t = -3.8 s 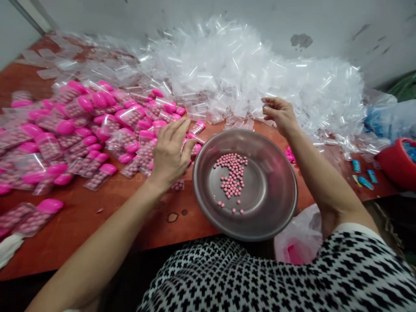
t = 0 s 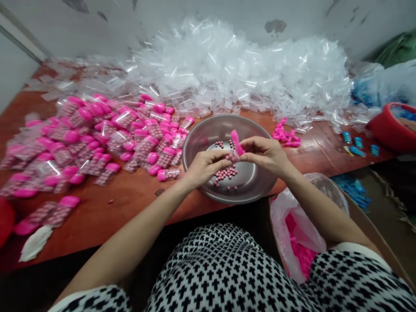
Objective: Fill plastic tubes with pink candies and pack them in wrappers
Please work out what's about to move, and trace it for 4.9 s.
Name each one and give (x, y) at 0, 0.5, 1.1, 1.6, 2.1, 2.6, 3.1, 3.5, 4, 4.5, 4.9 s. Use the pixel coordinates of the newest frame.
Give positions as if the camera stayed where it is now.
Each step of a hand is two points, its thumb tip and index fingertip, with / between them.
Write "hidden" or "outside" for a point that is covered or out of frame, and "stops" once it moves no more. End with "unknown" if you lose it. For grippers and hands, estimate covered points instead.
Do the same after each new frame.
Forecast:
clear plastic tube: (233, 158) (227, 160) (227, 157) (221, 153) (174, 126) hidden hidden hidden hidden hidden hidden
pink plastic cap: (237, 143) (234, 155) (234, 152) (225, 146) (179, 116) hidden hidden hidden hidden hidden hidden
clear plastic tube: hidden hidden hidden hidden hidden hidden (232, 106) (227, 155) (206, 165) (226, 149) (229, 151)
left hand: (237, 164)/(238, 158) (232, 165)/(236, 167) (231, 159)/(233, 159) (222, 154)/(223, 154) (178, 123)/(181, 123) (179, 141)/(177, 130) (181, 141)/(178, 128) (190, 151)/(186, 132) (197, 151)/(192, 132) (225, 152)/(228, 143) (235, 152)/(232, 146)
right hand: (239, 158)/(238, 149) (233, 168)/(238, 167) (233, 163)/(228, 141) (218, 162)/(224, 138) (238, 124)/(242, 101) (228, 103)/(231, 103) (231, 115)/(228, 104) (230, 157)/(228, 158) (211, 176)/(205, 168) (224, 161)/(225, 150) (289, 134)/(285, 133)

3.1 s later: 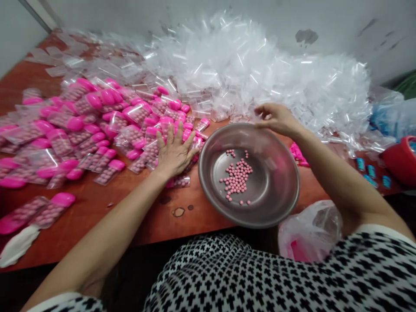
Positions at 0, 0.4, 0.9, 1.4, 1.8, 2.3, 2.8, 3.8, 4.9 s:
clear plastic tube: (256, 116) (242, 167) (225, 180) (253, 169) (256, 171) (254, 171) (249, 171) (259, 181) (255, 196)
pink plastic cap: hidden hidden hidden hidden hidden (301, 164) (291, 175) (269, 181) (266, 196)
left hand: (197, 147)/(194, 131) (216, 167)/(208, 140) (221, 166)/(216, 143) (252, 172)/(254, 161) (264, 175)/(257, 165) (259, 171)/(252, 164) (256, 171)/(251, 165) (266, 187)/(262, 174) (260, 195)/(261, 203)
right hand: (254, 126)/(252, 114) (245, 170)/(241, 169) (230, 193)/(222, 183) (251, 183)/(250, 168) (312, 156)/(306, 154) (299, 165)/(298, 165) (300, 176)/(294, 172) (268, 180)/(261, 166) (268, 204)/(262, 196)

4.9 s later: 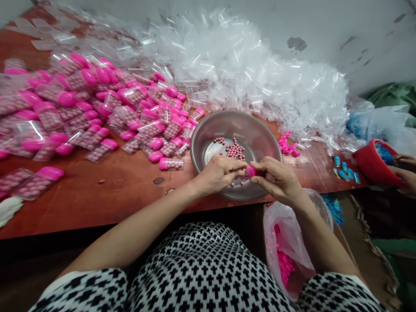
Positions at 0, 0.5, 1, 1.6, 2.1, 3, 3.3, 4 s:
clear plastic tube: (242, 172) (247, 157) (246, 167) hidden hidden hidden hidden hidden
pink plastic cap: (251, 171) (256, 149) (255, 164) hidden hidden hidden hidden hidden
clear plastic tube: hidden hidden hidden hidden hidden (244, 137) (242, 146) (215, 164)
left hand: (246, 171)/(247, 179) (254, 155)/(254, 149) (248, 164)/(255, 161) (180, 114)/(177, 101) (187, 131)/(186, 122) (217, 146)/(192, 116) (207, 156)/(193, 125) (206, 134)/(203, 122)
right hand: (252, 178)/(248, 171) (281, 166)/(267, 150) (259, 160)/(244, 163) (260, 106)/(258, 110) (246, 112)/(248, 110) (246, 141)/(239, 133) (246, 146)/(245, 148) (216, 178)/(210, 168)

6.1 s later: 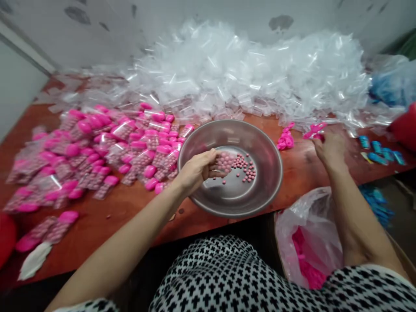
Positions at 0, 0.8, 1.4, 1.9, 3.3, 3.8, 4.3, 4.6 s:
clear plastic tube: (223, 162) (217, 172) (224, 175) (227, 178) hidden hidden hidden hidden
pink plastic cap: (316, 133) (225, 168) (229, 163) (235, 168) hidden hidden hidden hidden
pink plastic cap: (316, 128) (242, 142) (245, 149) (245, 152) (246, 156) stops
left hand: (222, 151)/(227, 157) (226, 172)/(234, 168) (232, 173)/(233, 172) (235, 175)/(236, 174) (148, 123)/(160, 118) (201, 166)/(204, 153) (186, 169)/(195, 153) (187, 168)/(197, 155)
right hand: (305, 133)/(302, 139) (228, 173)/(232, 171) (248, 153)/(238, 142) (243, 141)/(236, 142) (247, 149)/(245, 136) (245, 158)/(246, 155) (241, 117)/(242, 107) (239, 112)/(239, 110)

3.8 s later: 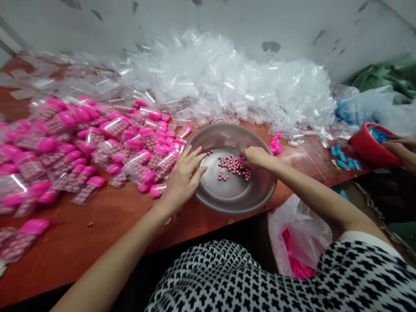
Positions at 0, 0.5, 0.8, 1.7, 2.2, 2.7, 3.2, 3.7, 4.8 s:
round metal bowl: (231, 167) (231, 167) (231, 167) (231, 167) (231, 168) (226, 160) (234, 159) (231, 162) (231, 162)
clear plastic tube: hidden hidden (235, 118) (228, 153) (226, 150) (229, 173) (219, 177) (227, 161) (227, 165)
left hand: (207, 166)/(209, 154) (191, 169)/(200, 153) (192, 167)/(201, 156) (224, 154)/(220, 156) (202, 185)/(186, 159) (193, 172)/(188, 147) (196, 157)/(197, 137) (229, 165)/(231, 156) (231, 166)/(231, 160)
right hand: (242, 161)/(243, 158) (238, 123)/(239, 114) (236, 119)/(236, 117) (227, 168)/(220, 144) (229, 148)/(224, 147) (233, 178)/(225, 179) (222, 185)/(211, 179) (227, 172)/(225, 153) (244, 152)/(248, 152)

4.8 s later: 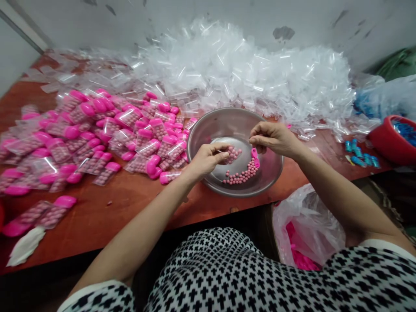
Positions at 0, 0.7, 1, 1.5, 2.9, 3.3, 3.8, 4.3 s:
pink plastic cap: (255, 157) (255, 157) (258, 161) (242, 154) (235, 155) (249, 154) (186, 110) hidden
clear plastic tube: (231, 154) (229, 148) (233, 149) (233, 153) (231, 157) (235, 164) (174, 126) hidden
left hand: (235, 155)/(235, 150) (236, 148)/(234, 142) (241, 150)/(238, 147) (238, 154)/(240, 151) (236, 156)/(237, 151) (235, 157)/(240, 153) (175, 123)/(171, 111) unknown
right hand: (248, 142)/(253, 142) (252, 142)/(252, 133) (250, 157)/(252, 151) (239, 155)/(239, 150) (253, 151)/(245, 145) (243, 153)/(236, 156) (276, 110)/(271, 111) (276, 122)/(274, 122)

